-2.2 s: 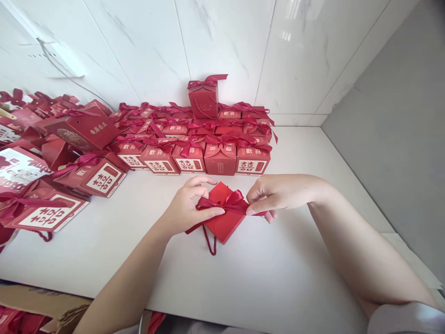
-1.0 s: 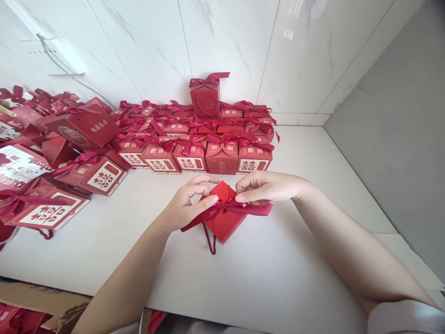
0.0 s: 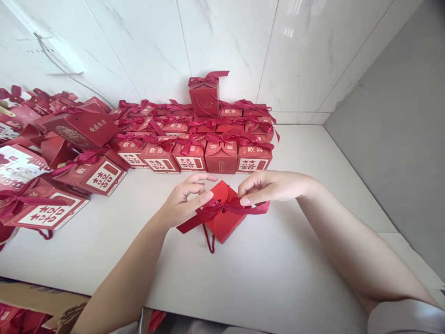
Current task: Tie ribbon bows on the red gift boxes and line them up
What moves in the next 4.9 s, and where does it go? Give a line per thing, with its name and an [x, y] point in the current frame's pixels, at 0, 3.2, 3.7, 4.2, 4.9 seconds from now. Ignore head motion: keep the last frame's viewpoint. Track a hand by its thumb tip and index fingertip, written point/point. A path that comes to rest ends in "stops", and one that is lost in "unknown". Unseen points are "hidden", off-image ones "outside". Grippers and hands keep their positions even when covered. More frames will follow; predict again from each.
red gift box with gold emblem, ribbon bow and cord handle: [222, 212] [214, 183] [202, 178] [208, 179] [206, 177]
left hand: [212, 193]/[207, 209] [213, 197]/[196, 161] unknown
right hand: [241, 205]/[253, 210] [251, 155]/[238, 144] [243, 193]/[247, 189] [247, 209]/[231, 219] [249, 173]/[237, 178]

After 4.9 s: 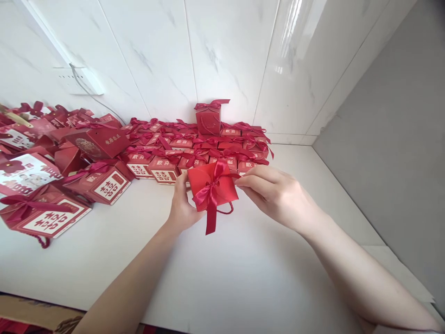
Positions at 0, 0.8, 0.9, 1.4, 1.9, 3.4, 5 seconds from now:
red gift box with gold emblem, ribbon bow and cord handle: [213, 186] [213, 187] [212, 186] [214, 190] [214, 189] [213, 183] [212, 175]
right hand: [249, 183]/[239, 187] [231, 215]/[221, 215] [226, 229]/[208, 211] [240, 220]/[247, 231] [248, 185]/[245, 185] [223, 199]/[238, 171] [221, 198]/[222, 178]

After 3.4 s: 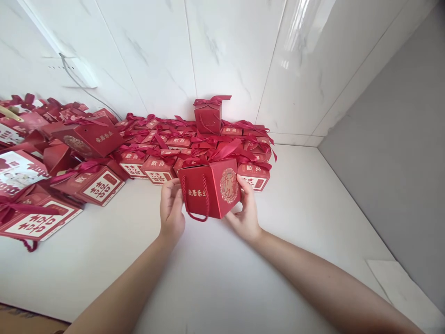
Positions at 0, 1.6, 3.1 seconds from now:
red gift box with gold emblem, ribbon bow and cord handle: [210, 189] [209, 180] [211, 221]
left hand: [181, 190]/[182, 182] [180, 186]/[208, 186] [188, 226]/[208, 197]
right hand: [220, 206]/[238, 177] [219, 205]/[220, 183] [220, 200]/[217, 193]

